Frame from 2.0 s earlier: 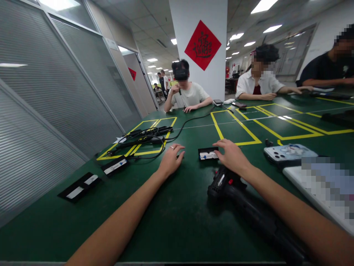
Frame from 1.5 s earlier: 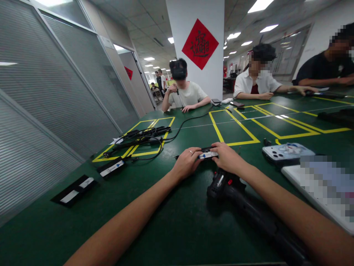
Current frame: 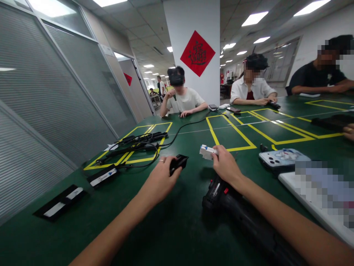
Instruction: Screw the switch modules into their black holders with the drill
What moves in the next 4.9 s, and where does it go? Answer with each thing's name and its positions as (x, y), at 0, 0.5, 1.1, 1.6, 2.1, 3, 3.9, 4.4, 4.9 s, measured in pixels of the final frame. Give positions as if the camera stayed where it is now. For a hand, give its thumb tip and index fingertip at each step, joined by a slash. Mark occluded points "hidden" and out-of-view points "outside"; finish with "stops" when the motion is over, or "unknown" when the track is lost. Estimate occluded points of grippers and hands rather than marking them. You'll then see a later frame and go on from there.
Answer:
black rectangular holder: (178, 163) (159, 192) stops
white and blue switch module: (208, 152) (207, 154) (201, 156) (194, 172) (148, 179) (162, 184) (158, 189) stops
small black clip: (173, 164) (173, 164) (173, 164) (173, 164) (173, 164) (173, 164) (172, 165) (170, 164) (159, 182)
left hand: (180, 168)/(179, 161) (162, 198)/(159, 185) (161, 191)/(158, 175) (194, 181)/(197, 165) (153, 174)/(148, 165) (170, 187)/(164, 178) (163, 174)/(165, 174) (159, 169)/(157, 181) (155, 181)/(158, 186)
right hand: (212, 153)/(212, 150) (210, 155)/(210, 152) (207, 157)/(203, 155) (195, 176)/(186, 172) (193, 177)/(189, 169) (192, 176)/(189, 173) (172, 166)/(173, 162) (168, 167)/(171, 169) (159, 184)/(160, 186)

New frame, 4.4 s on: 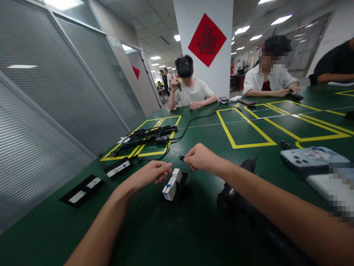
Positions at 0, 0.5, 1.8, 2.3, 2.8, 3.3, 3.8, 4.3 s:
black rectangular holder: (178, 185) (178, 185) (178, 185) (176, 193) (182, 185) (184, 189) (202, 166) (220, 154)
white and blue switch module: (172, 184) (172, 184) (172, 184) (178, 186) (183, 183) (185, 188) (201, 167) (219, 158)
small black clip: (182, 158) (171, 177) (172, 180) (178, 182) (183, 182) (185, 186) (203, 168) hidden
left hand: (174, 164)/(171, 176) (170, 177)/(173, 181) (172, 179)/(174, 177) (179, 178)/(180, 180) (187, 179)/(189, 177) (188, 189)/(192, 172) (205, 173)/(209, 155) (220, 163)/(226, 147)
right hand: (182, 162)/(185, 165) (175, 180)/(176, 182) (175, 180)/(182, 166) (180, 182)/(177, 179) (186, 184)/(180, 171) (188, 190)/(180, 175) (212, 167)/(208, 151) (257, 237)/(250, 190)

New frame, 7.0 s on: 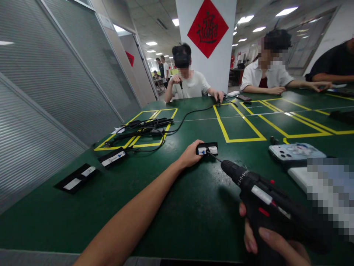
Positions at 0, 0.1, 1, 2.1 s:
black cordless drill: hidden (263, 206) (269, 199) (266, 195)

